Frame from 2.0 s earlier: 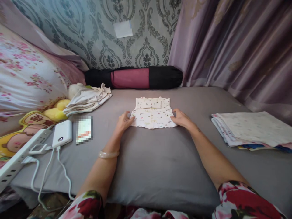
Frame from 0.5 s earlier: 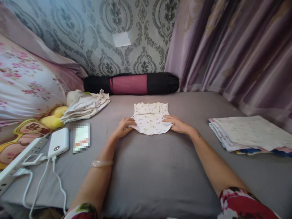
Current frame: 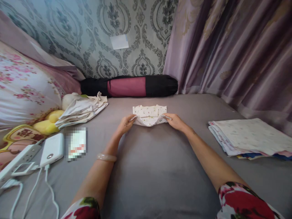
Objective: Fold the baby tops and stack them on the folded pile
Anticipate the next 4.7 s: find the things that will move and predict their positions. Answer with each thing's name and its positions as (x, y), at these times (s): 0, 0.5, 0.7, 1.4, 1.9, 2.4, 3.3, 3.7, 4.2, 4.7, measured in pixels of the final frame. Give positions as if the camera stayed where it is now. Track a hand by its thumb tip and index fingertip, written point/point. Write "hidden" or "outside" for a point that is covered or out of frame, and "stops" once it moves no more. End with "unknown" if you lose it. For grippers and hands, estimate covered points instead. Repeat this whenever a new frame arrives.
left hand: (137, 118)/(138, 117) (137, 110)/(139, 108) (136, 109)/(139, 107) (133, 111)/(131, 106) (138, 109)/(137, 107) (148, 115)/(147, 111) (147, 113)/(147, 110) (143, 111)/(142, 109) (138, 112)/(135, 109) (141, 109)/(139, 106)
right hand: (164, 118)/(159, 116) (164, 112)/(158, 108) (164, 111)/(159, 108) (168, 108)/(168, 107) (156, 105)/(156, 104) (150, 108)/(147, 102) (149, 113)/(148, 109) (152, 112)/(152, 108) (161, 110)/(164, 107) (158, 109)/(160, 105)

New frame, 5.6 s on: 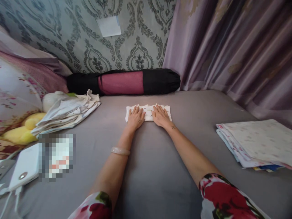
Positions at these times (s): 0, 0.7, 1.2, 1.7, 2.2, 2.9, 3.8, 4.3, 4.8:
left hand: (144, 113)/(143, 109) (146, 113)/(145, 109) (144, 113)/(146, 110) (129, 112)/(131, 111) (127, 112)/(129, 110) (125, 112)/(128, 110) (121, 111)/(123, 110) (123, 111)/(126, 109) (131, 112)/(134, 109)
right hand: (153, 112)/(154, 107) (151, 113)/(151, 107) (150, 115)/(150, 109) (142, 113)/(144, 107) (141, 112)/(143, 107) (136, 113)/(137, 107) (125, 114)/(126, 109) (131, 112)/(132, 107) (135, 114)/(134, 109)

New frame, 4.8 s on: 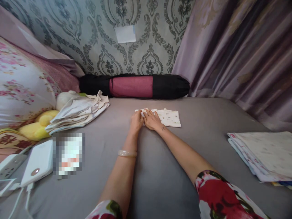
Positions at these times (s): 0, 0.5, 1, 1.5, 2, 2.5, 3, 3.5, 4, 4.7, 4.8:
white patterned baby top: (157, 118) (157, 118) (157, 118) (157, 118) (157, 118) (157, 117) (157, 118) (157, 117) (160, 111) (160, 135) (160, 135)
left hand: (140, 115)/(143, 112) (146, 116)/(148, 114) (150, 117)/(150, 115) (149, 117)/(150, 115) (148, 116)/(147, 114) (144, 113)/(144, 114) (141, 114)/(141, 110) (141, 112)/(142, 110) (140, 107)/(141, 104) (135, 140)/(142, 137) (133, 144)/(142, 140)
right hand: (144, 117)/(143, 112) (156, 117)/(156, 112) (156, 116)/(157, 111) (163, 115)/(167, 111) (168, 114)/(172, 110) (171, 115)/(171, 114) (170, 115)/(171, 113) (173, 114)/(172, 111) (182, 110)/(178, 107) (189, 142)/(181, 141) (191, 146)/(181, 143)

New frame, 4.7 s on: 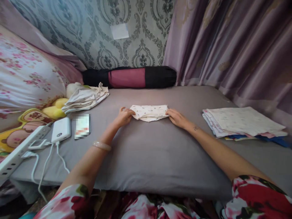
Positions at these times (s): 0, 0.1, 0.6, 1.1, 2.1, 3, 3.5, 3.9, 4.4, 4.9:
left hand: (130, 116)/(136, 115) (128, 119)/(135, 117) (149, 115)/(148, 110) (150, 117)/(148, 109) (146, 111)/(145, 106) (143, 111)/(141, 107) (142, 110)/(139, 106) (140, 111)/(137, 107) (143, 110)/(141, 106) (143, 111)/(141, 107)
right hand: (171, 116)/(165, 116) (172, 119)/(165, 118) (152, 111)/(151, 107) (151, 112)/(151, 107) (150, 111)/(150, 106) (153, 111)/(154, 107) (154, 110)/(156, 105) (159, 109)/(163, 106) (156, 109)/(157, 104) (155, 110)/(157, 105)

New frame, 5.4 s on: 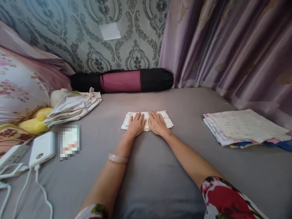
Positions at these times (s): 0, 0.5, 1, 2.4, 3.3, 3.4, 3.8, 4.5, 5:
white patterned baby top: (147, 120) (147, 120) (147, 120) (147, 120) (147, 121) (147, 121) (144, 122) (167, 115) (227, 113)
left hand: (145, 120)/(144, 115) (130, 115)/(131, 110) (125, 116)/(126, 112) (121, 117)/(123, 113) (128, 118)/(125, 120) (128, 118)/(125, 121) (130, 118)/(126, 120) (158, 109)/(153, 110) (219, 108)/(212, 112)
right hand: (149, 119)/(149, 113) (143, 118)/(144, 112) (141, 118)/(143, 113) (127, 119)/(129, 113) (170, 114)/(171, 117) (168, 114)/(170, 117) (164, 117)/(165, 116) (194, 109)/(193, 109) (266, 103)/(272, 97)

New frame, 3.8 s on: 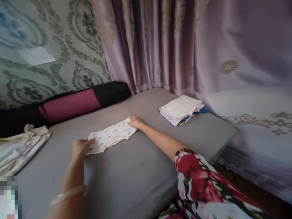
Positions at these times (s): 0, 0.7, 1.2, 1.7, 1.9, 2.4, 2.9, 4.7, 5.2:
white patterned baby top: (112, 136) (131, 120) (172, 102) (182, 104) (180, 107) (177, 110) (175, 109) (175, 109) hidden
left hand: (94, 139)/(90, 143) (117, 119)/(113, 122) (161, 102)/(158, 105) (173, 104)/(170, 108) (172, 106)/(169, 110) (177, 113)/(173, 117) (161, 122)/(158, 126) (116, 139)/(114, 141) (116, 139)/(115, 139)
right hand: (129, 124)/(131, 122) (148, 108)/(148, 108) (184, 89)/(186, 85) (195, 87)/(194, 85) (195, 89)/(194, 88) (192, 94)/(191, 94) (185, 97)/(185, 98) unknown

